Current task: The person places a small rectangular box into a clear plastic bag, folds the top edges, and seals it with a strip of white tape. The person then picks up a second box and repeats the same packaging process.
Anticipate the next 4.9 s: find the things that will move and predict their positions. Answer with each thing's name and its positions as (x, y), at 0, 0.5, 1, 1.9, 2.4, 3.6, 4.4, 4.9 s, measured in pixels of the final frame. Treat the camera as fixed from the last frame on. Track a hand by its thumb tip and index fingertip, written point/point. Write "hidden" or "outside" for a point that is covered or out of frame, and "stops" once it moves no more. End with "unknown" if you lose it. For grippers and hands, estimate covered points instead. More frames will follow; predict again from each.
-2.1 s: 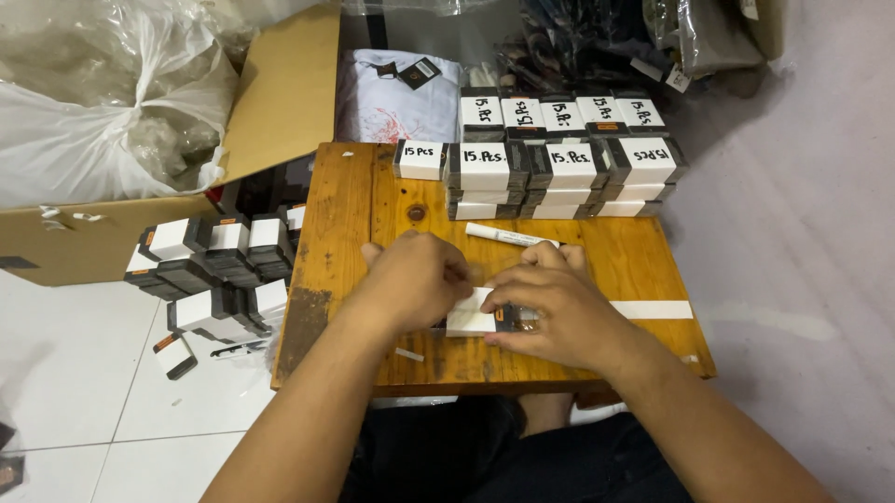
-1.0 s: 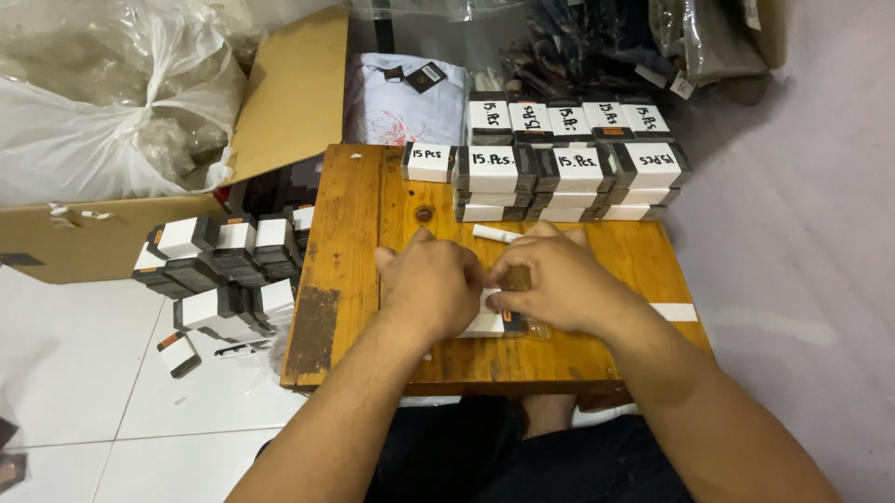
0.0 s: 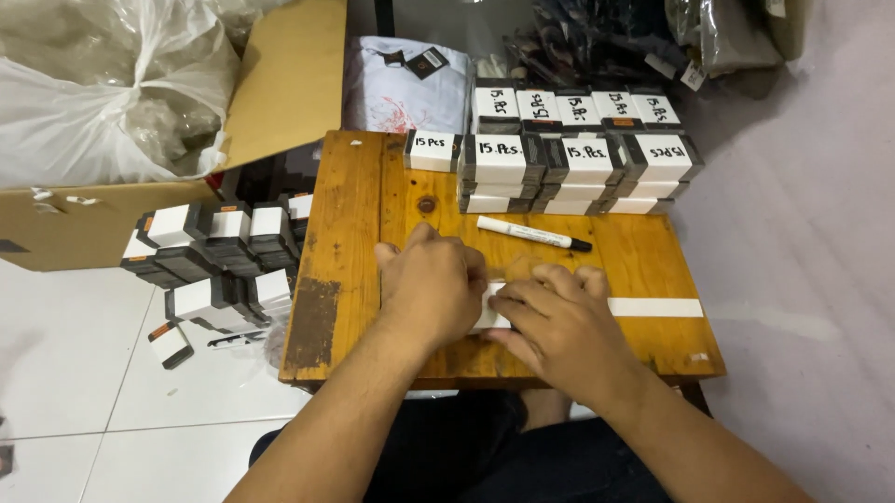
left hand: (468, 286)/(481, 292) (475, 288)/(481, 290) (486, 326)/(477, 320) (473, 320)/(483, 317) (471, 325)/(483, 314) (473, 322)/(476, 337) (436, 331)/(426, 323) (416, 322)/(413, 337)
right hand: (484, 328)/(496, 305) (486, 329)/(492, 305) (501, 330)/(499, 310) (523, 289)/(517, 284) (554, 301)/(542, 305) (500, 329)/(490, 317) (502, 332)/(481, 312) (498, 330)/(482, 314)

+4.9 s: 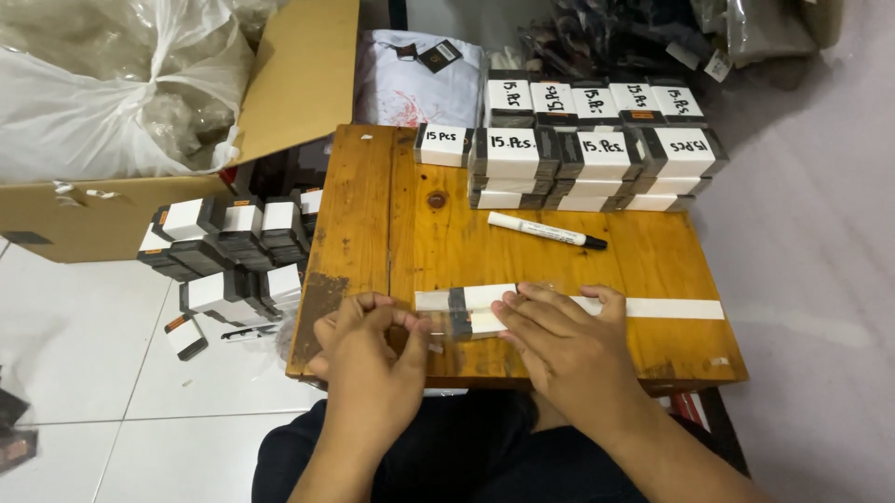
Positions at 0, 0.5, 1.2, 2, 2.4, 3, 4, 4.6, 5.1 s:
black and white box in clear plastic wrap: (488, 309) (492, 301) (493, 305) (490, 306) (492, 303) (490, 306) (431, 248) (386, 214) (371, 202)
left hand: (425, 320)/(421, 335) (474, 331)/(484, 333) (444, 313)/(451, 306) (430, 314)/(438, 331) (490, 333)/(483, 316) (478, 305)/(474, 299) (421, 264)/(406, 207) (390, 227)/(349, 184) (381, 213)/(332, 178)
right hand: (508, 330)/(492, 313) (508, 325)/(496, 308) (507, 324)/(498, 307) (511, 328)/(495, 311) (511, 325)/(495, 310) (504, 327)/(493, 310) (514, 295)/(502, 246) (435, 285)/(419, 273) (422, 305)/(402, 274)

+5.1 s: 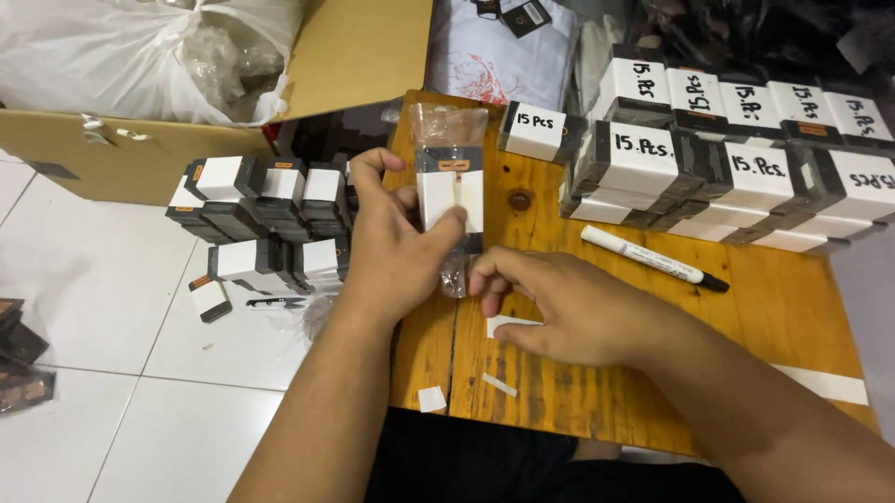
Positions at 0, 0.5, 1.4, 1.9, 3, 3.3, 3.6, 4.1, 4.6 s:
right hand: (498, 335)/(477, 292) (502, 335)/(474, 295) (505, 330)/(467, 290) (514, 319)/(502, 306) (493, 313)/(499, 310) (491, 329)/(491, 304) (499, 318)/(499, 310) (499, 316)/(498, 314) (500, 316)/(505, 316)

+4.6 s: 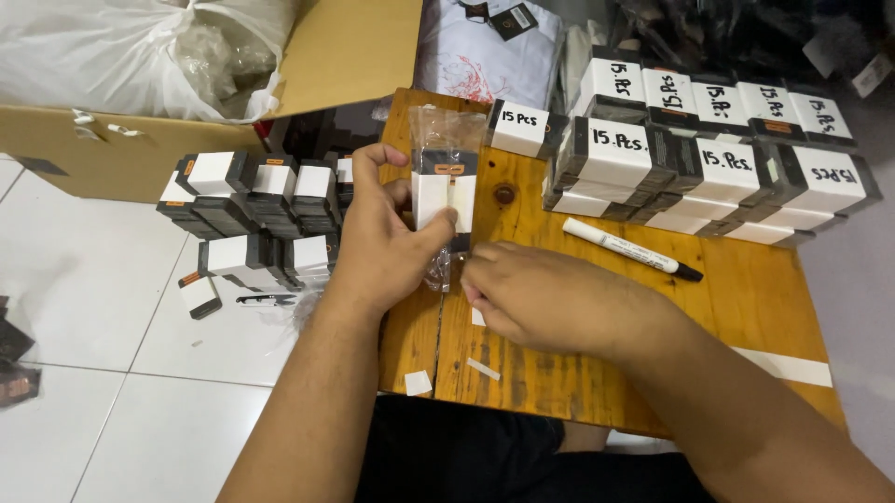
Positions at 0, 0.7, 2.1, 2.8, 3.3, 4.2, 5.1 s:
small piece of white tape: hidden hidden hidden hidden (471, 314) (471, 308) (460, 297)
left hand: (449, 220)/(407, 161) (447, 218)/(404, 163) (446, 205)/(452, 197) (448, 208)/(452, 199) (442, 213)/(442, 191) (445, 212)/(439, 187) (445, 212)/(454, 180)
right hand: (484, 304)/(489, 305) (484, 304)/(489, 307) (481, 307)/(471, 312) (476, 312)/(485, 316) (492, 306)/(484, 316) (485, 294)/(467, 292) (475, 293)/(479, 294)

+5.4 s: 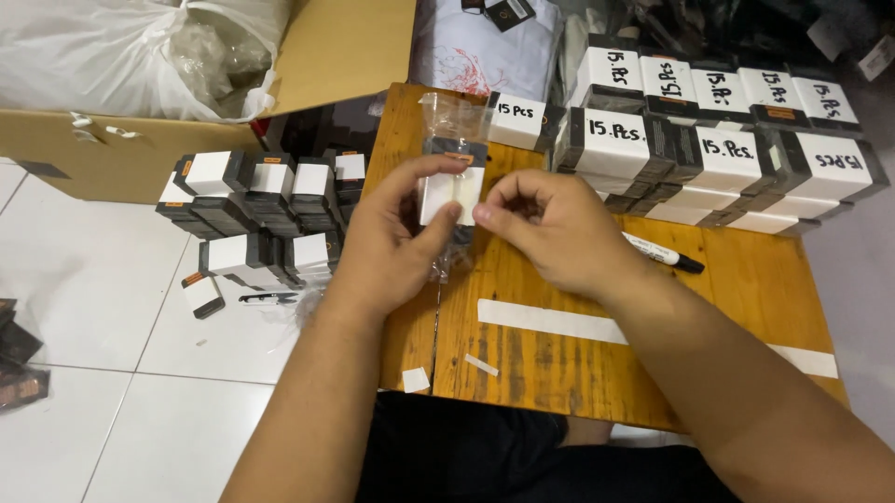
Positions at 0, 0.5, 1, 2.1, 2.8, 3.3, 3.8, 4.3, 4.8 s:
black and white box in clear plastic wrap: (453, 193) (463, 202) (470, 202) (474, 200) (485, 207) (484, 199) (488, 197) (490, 198) (472, 195)
left hand: (457, 210)/(467, 168) (477, 221)/(484, 171) (480, 224)/(491, 173) (487, 223)/(485, 167) (503, 230)/(500, 170) (500, 229)/(494, 167) (502, 216)/(440, 139) (482, 204)/(454, 151) (466, 216)/(462, 168)
right hand: (479, 212)/(481, 216) (489, 213)/(489, 214) (485, 214)/(493, 214) (499, 210)/(513, 175) (489, 215)/(514, 177) (498, 219)/(516, 172) (508, 202)/(519, 146) (509, 208)/(531, 141) (522, 226)/(528, 177)

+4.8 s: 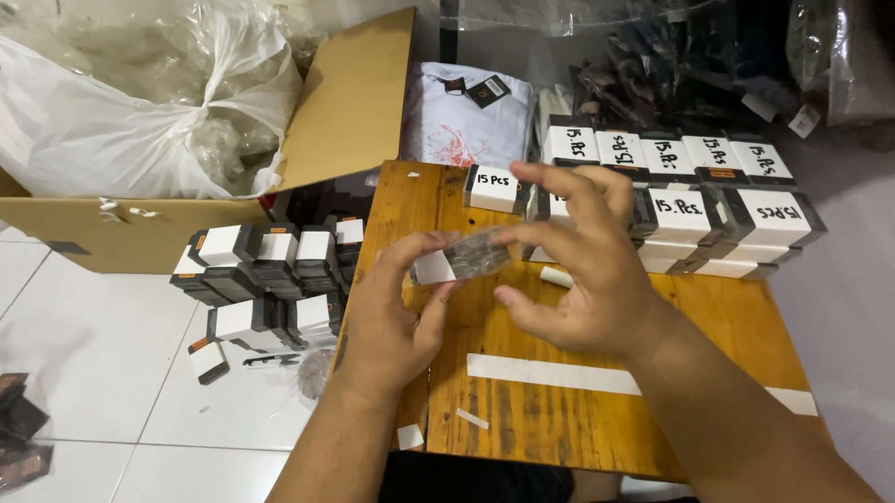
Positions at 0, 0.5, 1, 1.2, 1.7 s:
black and white box in clear plastic wrap: (450, 263) (481, 285) (516, 360) (523, 368) (548, 380)
left hand: (447, 281)/(440, 241) (485, 304)/(469, 252) (512, 370)/(489, 318) (522, 379)/(494, 327) (546, 391)/(526, 333)
right hand: (495, 288)/(496, 246) (502, 282)/(497, 253) (553, 294)/(559, 233) (553, 374)/(577, 309) (566, 387)/(599, 340)

